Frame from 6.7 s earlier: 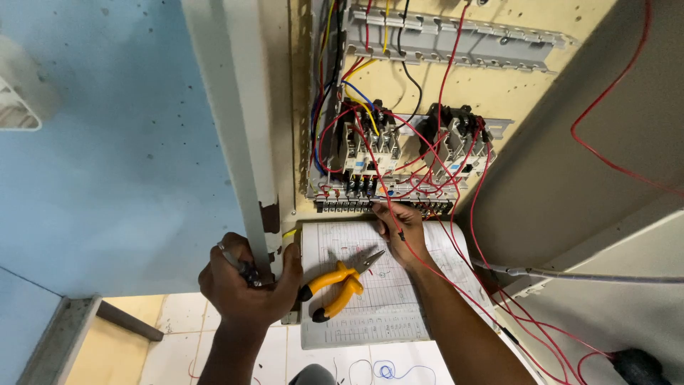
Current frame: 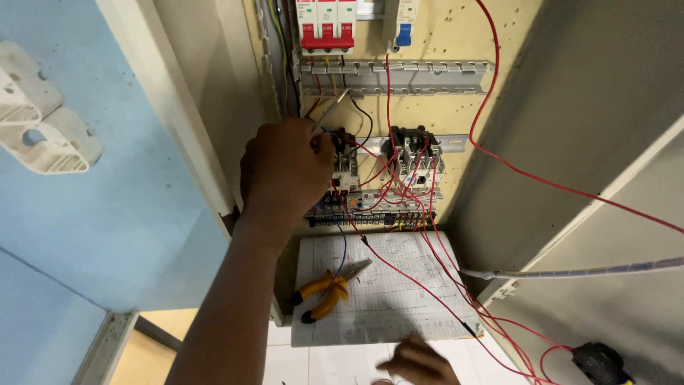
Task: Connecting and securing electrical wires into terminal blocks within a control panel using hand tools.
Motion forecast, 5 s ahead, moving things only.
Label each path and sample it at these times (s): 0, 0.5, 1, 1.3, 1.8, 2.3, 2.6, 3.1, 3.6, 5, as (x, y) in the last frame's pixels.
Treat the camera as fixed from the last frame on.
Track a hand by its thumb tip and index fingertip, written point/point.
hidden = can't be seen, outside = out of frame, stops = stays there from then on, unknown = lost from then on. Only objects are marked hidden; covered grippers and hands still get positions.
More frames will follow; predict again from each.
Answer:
clear-handled tester screwdriver: (322, 121) (322, 129) (321, 125) (321, 128) (318, 130) (309, 136) (311, 137) (249, 156) (263, 172) (278, 172)
short blue wire: (343, 242) (335, 234) (349, 228) (366, 219) (370, 214) (365, 212) (363, 212) stops
left hand: (322, 137)/(318, 158) (318, 143)/(314, 159) (319, 145)/(315, 161) (324, 140)/(313, 157) (322, 143)/(310, 159) (319, 145)/(305, 164) (309, 147)/(307, 155) (260, 150)/(247, 138) (268, 161)/(270, 153) (282, 150)/(286, 143)
right hand: (370, 382)/(380, 369) (340, 345)/(356, 299) (359, 257)/(354, 256) (387, 248)/(391, 238) (391, 253)/(392, 232) (390, 249)/(395, 233) (387, 251)/(391, 238) (386, 243)/(386, 246) (415, 235)/(405, 242) (417, 219)/(415, 223)

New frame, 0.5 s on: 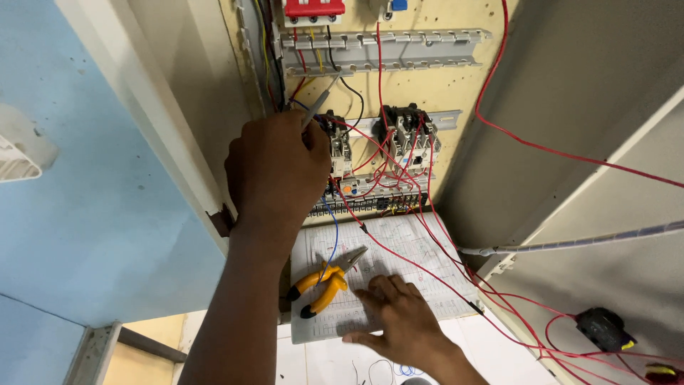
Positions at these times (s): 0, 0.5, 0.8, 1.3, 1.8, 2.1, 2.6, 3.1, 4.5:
clear-handled tester screwdriver: (312, 112) (311, 108) (311, 111) (307, 114) (298, 121) (300, 122) (232, 147) (248, 164) (265, 164)
short blue wire: (335, 227) (345, 218) (363, 208) (367, 201) (361, 200) (359, 200) (352, 199) (352, 201) (356, 197)
left hand: (309, 128)/(305, 147) (310, 130)/(306, 148) (316, 124)/(304, 144) (314, 128)/(300, 146) (310, 130)/(296, 152) (299, 134)/(297, 142) (245, 139)/(227, 127) (253, 152)/(254, 143) (268, 139)/(271, 130)
right hand: (345, 340)/(356, 290) (355, 247)/(351, 246) (384, 235)/(387, 225) (388, 240)/(387, 218) (386, 236)/(391, 219) (383, 238)/(387, 225) (382, 230)/(382, 234) (410, 220)/(401, 227) (413, 203)/(410, 207)

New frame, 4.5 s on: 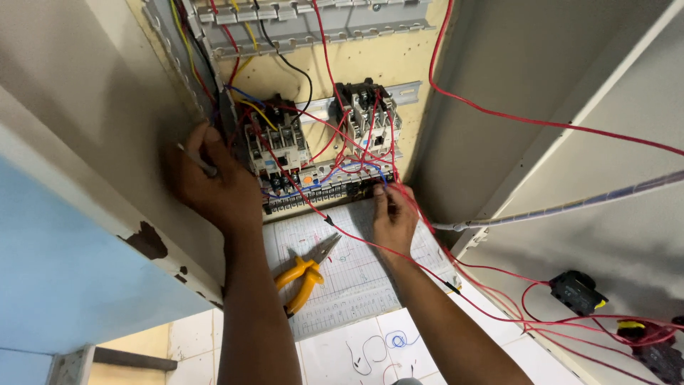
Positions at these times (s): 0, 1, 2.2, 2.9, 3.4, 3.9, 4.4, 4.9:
clear-handled tester screwdriver: (202, 164) (279, 292) (309, 265) (255, 237) (236, 234) (258, 218) (265, 210) (243, 248)
short blue wire: (315, 187) (305, 230) (334, 290) (313, 235) (293, 225) (306, 219) (308, 215) (310, 230)
left hand: (200, 135)/(204, 124) (282, 278)/(278, 270) (311, 270)/(314, 251) (275, 227)/(287, 236) (251, 222)/(269, 225) (281, 204)/(288, 210) (292, 195)/(292, 196) (238, 229)/(234, 206)
right hand: (379, 186)/(377, 190) (360, 222)/(340, 209) (319, 263)/(317, 272) (327, 193)/(316, 194) (317, 195)/(311, 199) (320, 195)/(314, 202) (319, 190)/(320, 193) (357, 179)/(354, 176)

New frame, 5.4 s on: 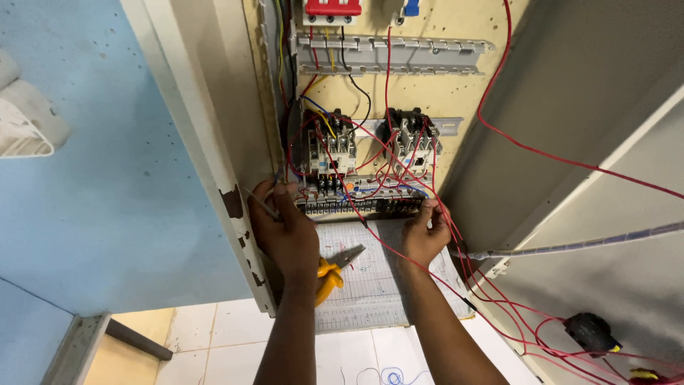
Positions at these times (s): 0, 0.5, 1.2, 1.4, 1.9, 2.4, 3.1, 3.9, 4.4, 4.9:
clear-handled tester screwdriver: (266, 209) (273, 165) (315, 196) (316, 196) (294, 188) (310, 161) (310, 151) (333, 157) (325, 169) (310, 191)
short blue wire: (358, 196) (341, 191) (349, 190) (350, 180) (360, 179) (364, 162) (369, 160) (374, 155) (374, 155) (366, 161)
left hand: (274, 188)/(273, 182) (271, 132)/(273, 129) (318, 178)/(324, 167) (333, 170)/(343, 170) (301, 176)/(300, 150) (319, 200)/(320, 149) (312, 184)/(309, 164) (333, 197)/(348, 188) (340, 204)/(359, 191) (325, 220)/(328, 187)
right hand: (432, 202)/(430, 203) (394, 209)/(390, 212) (337, 298)/(333, 281) (354, 199)/(339, 181) (344, 128)/(340, 127) (339, 98)/(335, 99) (342, 98)/(339, 99) (347, 106)/(352, 108) (345, 106)/(349, 110) (337, 105)/(340, 108)

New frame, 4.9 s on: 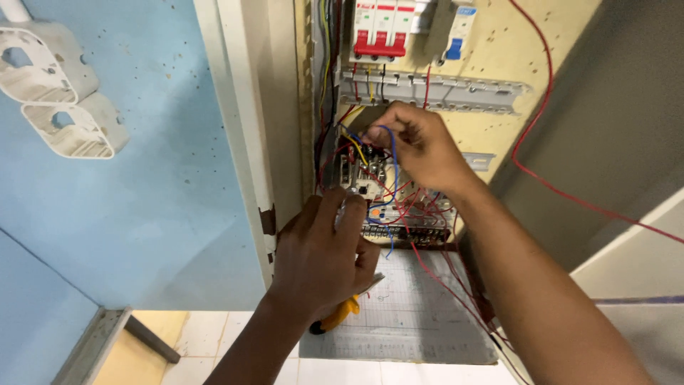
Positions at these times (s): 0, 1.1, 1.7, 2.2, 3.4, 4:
clear-handled tester screwdriver: (341, 211) (356, 197) (332, 188) (324, 191) (346, 195) (351, 198)
short blue wire: (395, 187) (384, 177) (389, 180) (384, 183) (384, 177) (375, 179)
left hand: (352, 240)/(359, 209) (367, 225)/(368, 218) (344, 216)/(347, 226) (331, 216)/(335, 235) (358, 215)/(367, 222) (364, 217)/(371, 224)

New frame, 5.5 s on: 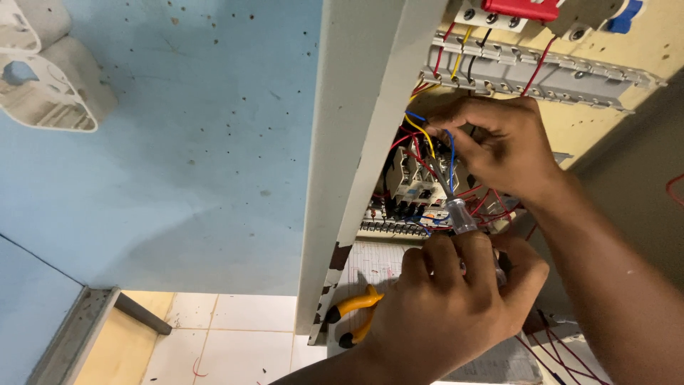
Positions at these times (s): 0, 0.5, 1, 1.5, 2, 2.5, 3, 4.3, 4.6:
clear-handled tester screwdriver: (460, 215) (439, 207) (436, 199) (443, 172) hidden hidden hidden (409, 278) (397, 317)
short blue wire: (452, 176) (455, 184) (454, 186) (458, 154) (455, 205) (460, 199) (459, 203) (461, 191) (469, 182)
left hand: (500, 236)/(493, 246) (453, 227)/(448, 228) (448, 228)/(443, 219) (448, 201)/(458, 210) (496, 116)/(505, 92) (457, 61)/(494, 62) (469, 103)/(506, 29) (420, 284)/(409, 281) (405, 297)/(409, 282)
right hand: (445, 121)/(431, 129) (435, 129)/(440, 130) (442, 126)/(439, 130) (442, 129)/(437, 131) (457, 144)/(468, 147) (448, 134)/(462, 151) (466, 137)/(495, 154) (433, 133)/(431, 124) (438, 128)/(438, 120)

